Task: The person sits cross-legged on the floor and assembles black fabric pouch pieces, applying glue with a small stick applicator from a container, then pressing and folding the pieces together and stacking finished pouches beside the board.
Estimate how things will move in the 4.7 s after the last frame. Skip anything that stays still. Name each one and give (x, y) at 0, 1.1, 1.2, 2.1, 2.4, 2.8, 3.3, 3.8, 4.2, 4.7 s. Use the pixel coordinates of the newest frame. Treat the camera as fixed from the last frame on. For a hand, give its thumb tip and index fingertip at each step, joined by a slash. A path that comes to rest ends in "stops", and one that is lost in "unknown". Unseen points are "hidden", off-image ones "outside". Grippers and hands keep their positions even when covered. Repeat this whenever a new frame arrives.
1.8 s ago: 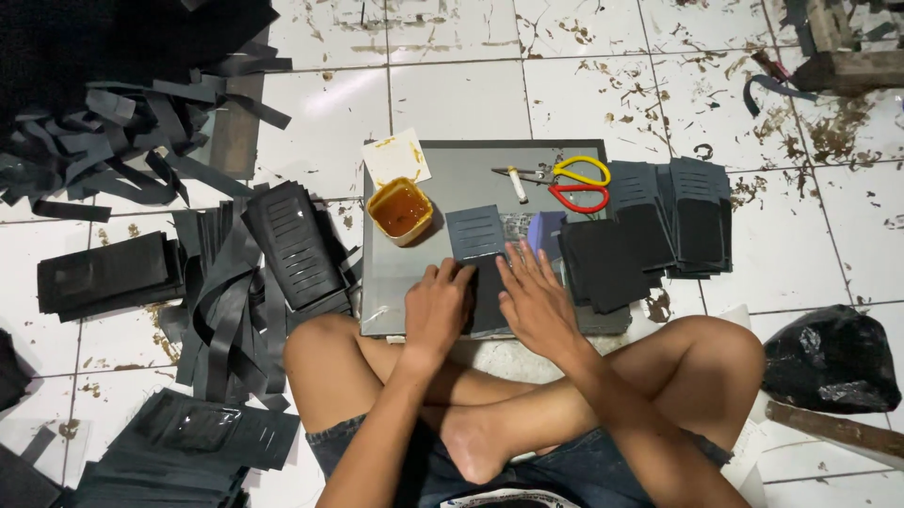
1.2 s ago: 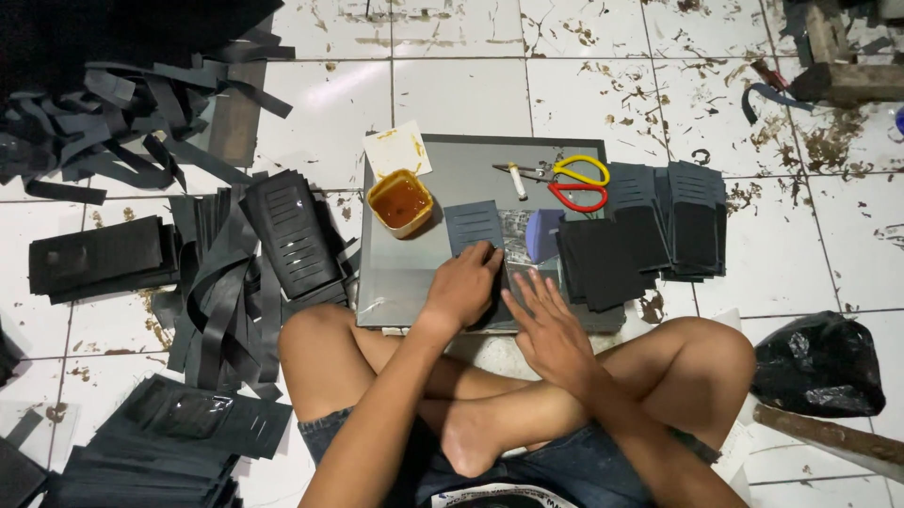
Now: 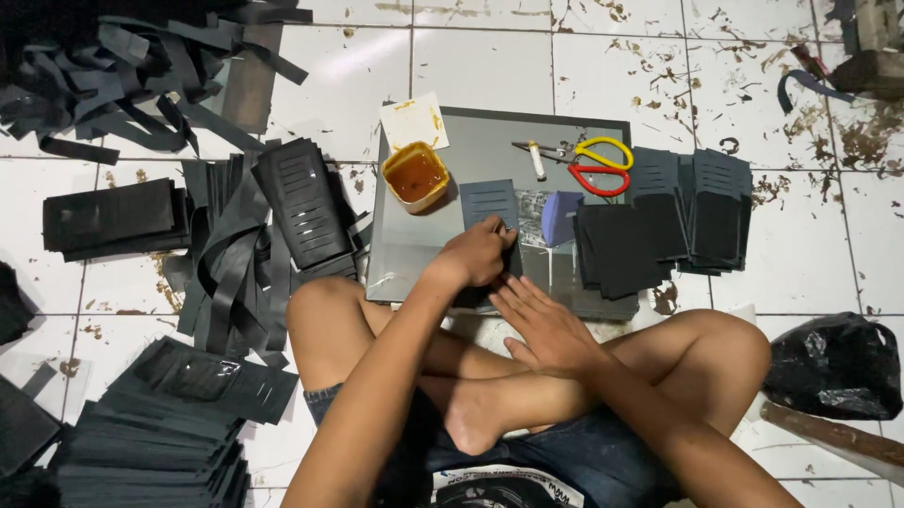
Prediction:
slotted pouch panel with black fabric backing: (493, 241) (492, 239) (494, 241) (493, 247) (493, 248) (495, 252) (495, 252) (491, 246) (500, 265) (528, 292)
left hand: (494, 256)/(513, 237) (513, 237)/(499, 251) (504, 227)/(505, 236) (468, 263)/(475, 243) (469, 268)/(477, 244) (460, 288)/(463, 252) (467, 334)/(462, 310) (470, 309)/(467, 289) (463, 305)/(476, 296) (480, 302)/(487, 297)
right hand: (504, 338)/(493, 299) (498, 350)/(493, 307) (514, 328)/(507, 292) (515, 265)/(516, 234) (526, 276)/(535, 244) (533, 318)/(544, 285) (546, 338)/(543, 325) (498, 321)/(501, 287) (531, 309)/(536, 295) (590, 331)/(591, 313)

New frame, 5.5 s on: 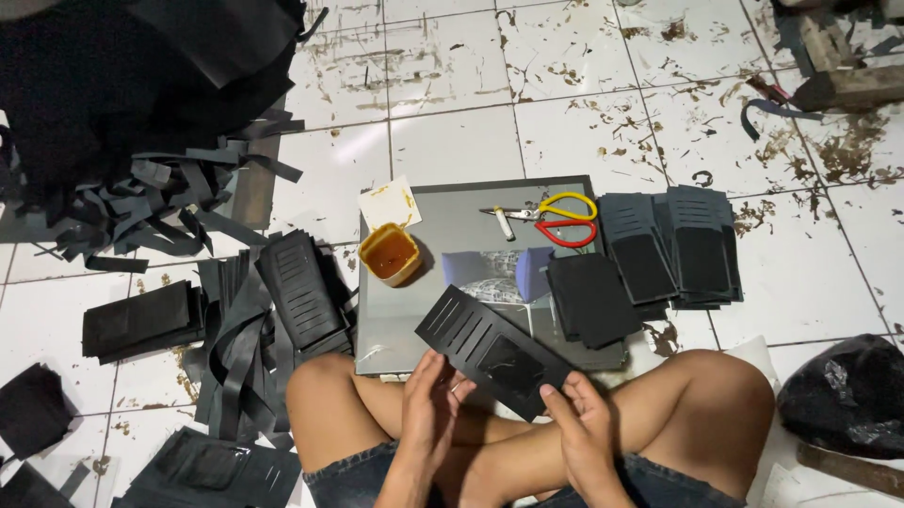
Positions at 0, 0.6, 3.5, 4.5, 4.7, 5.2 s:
slotted pouch panel with black fabric backing: (496, 353) (461, 390) (712, 234) stops
left hand: (441, 359)/(456, 343) (396, 357)/(478, 336) (467, 385)/(480, 377) (441, 417)/(446, 356) (366, 399)/(380, 338) (305, 313)/(276, 321)
right hand: (548, 397)/(552, 383) (525, 457)/(529, 399) (781, 312)/(773, 317) (483, 455)/(462, 398) (397, 406)/(393, 338) (434, 416)/(422, 408)

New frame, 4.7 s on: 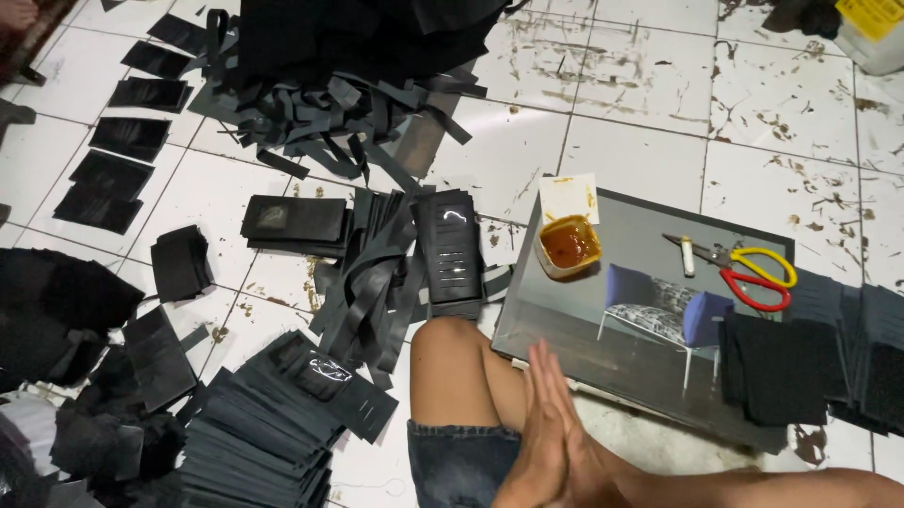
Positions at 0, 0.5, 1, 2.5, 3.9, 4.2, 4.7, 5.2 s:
slotted pouch panel with clear window: (451, 247) (451, 247) (442, 253) (623, 332) (632, 337) (636, 335) (639, 340) (636, 343)
small white glue applicator stick: (688, 257) (688, 257) (688, 257) (688, 257) (692, 273) (664, 272) (564, 256) (586, 258)
left hand: (545, 407)/(550, 350) (447, 293)/(417, 290) (420, 296)/(414, 292) (607, 364)/(602, 354) (608, 363)/(607, 316) (603, 353)/(606, 314) (600, 349)/(599, 326) (600, 351)/(604, 314)
right hand: (557, 424)/(547, 352) (548, 441)/(531, 427) (555, 425)/(544, 414) (742, 419)/(697, 384) (692, 287)/(697, 287) (672, 286)/(673, 272) (568, 261)/(565, 251) (600, 247)/(597, 258)

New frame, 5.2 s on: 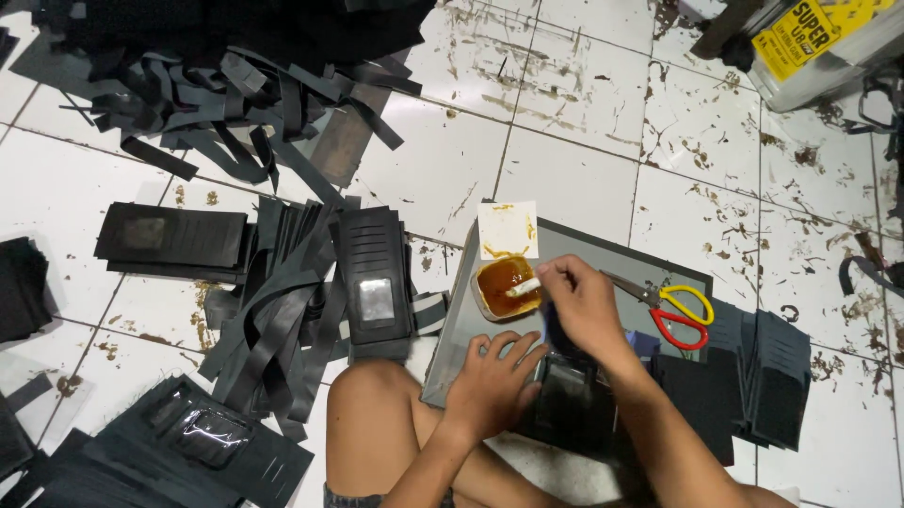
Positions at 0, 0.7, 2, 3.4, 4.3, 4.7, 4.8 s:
small white glue applicator stick: (528, 285) (632, 329) (511, 296) (622, 364) (610, 362) (585, 357) (582, 357)
left hand: (534, 383)/(541, 344) (542, 388)/(547, 345) (535, 391)/(544, 356) (548, 389)/(556, 352) (553, 394)/(556, 354) (552, 396)/(555, 347) (552, 396)/(556, 345)
right hand: (544, 273)/(538, 282) (650, 322)/(637, 326) (510, 293)/(516, 293) (636, 374)/(628, 364) (599, 362)/(605, 359) (574, 357)/(578, 355) (571, 357)/(574, 354)

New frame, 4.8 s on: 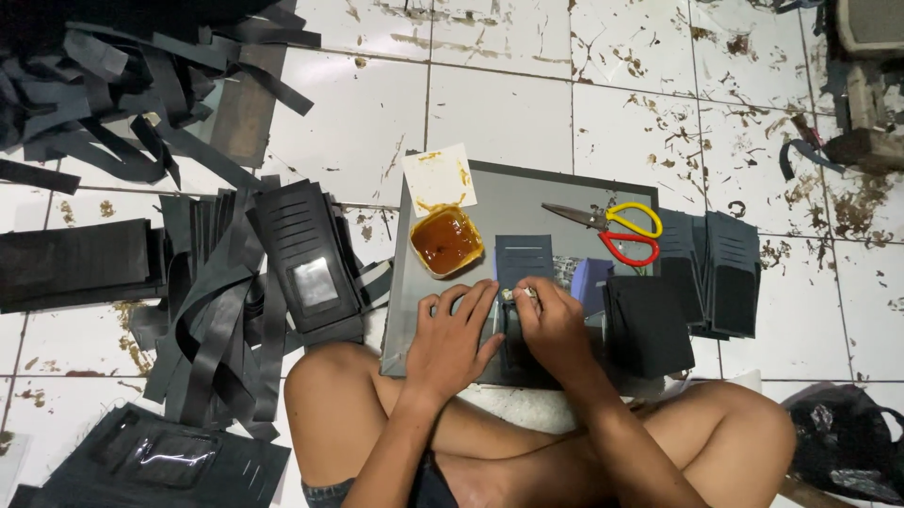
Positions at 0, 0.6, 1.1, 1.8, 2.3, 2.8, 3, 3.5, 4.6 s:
small white glue applicator stick: (521, 294) (532, 322) (553, 304) (438, 242) (468, 242) (552, 283) (573, 277) (562, 291) (565, 352)
left hand: (502, 336)/(497, 284) (503, 333)/(498, 283) (495, 329)/(491, 285) (482, 320)/(483, 300) (486, 325)/(484, 282) (497, 329)/(497, 285) stops
right hand: (516, 293)/(519, 290) (534, 321)/(532, 317) (572, 304)/(561, 294) (446, 250)/(438, 231) (476, 248)/(474, 237) (573, 275)/(561, 281) (590, 286)/(586, 275) (567, 298)/(564, 290) (574, 354)/(568, 349)

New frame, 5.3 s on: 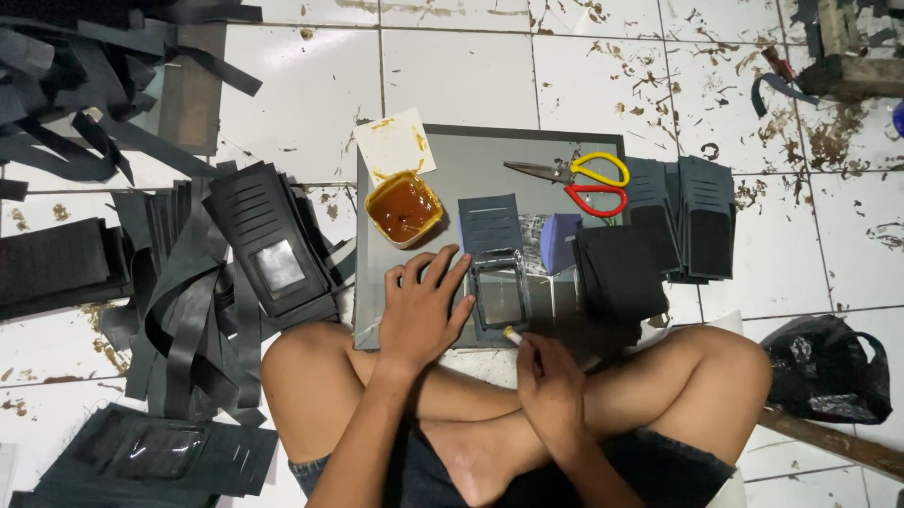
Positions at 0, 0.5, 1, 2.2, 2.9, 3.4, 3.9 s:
small white glue applicator stick: (518, 339) (484, 344) (493, 260) (471, 228) (480, 262) (482, 297) (507, 332)
left hand: (470, 297)/(464, 253) (469, 297)/(463, 254) (466, 294)/(466, 251) (455, 281)/(462, 247) stops
right hand: (525, 351)/(525, 338) (490, 355)/(488, 345) (506, 272)/(509, 263) (482, 201)/(476, 220) (485, 260)/(479, 256) (484, 293)/(481, 292) (518, 328)/(515, 321)

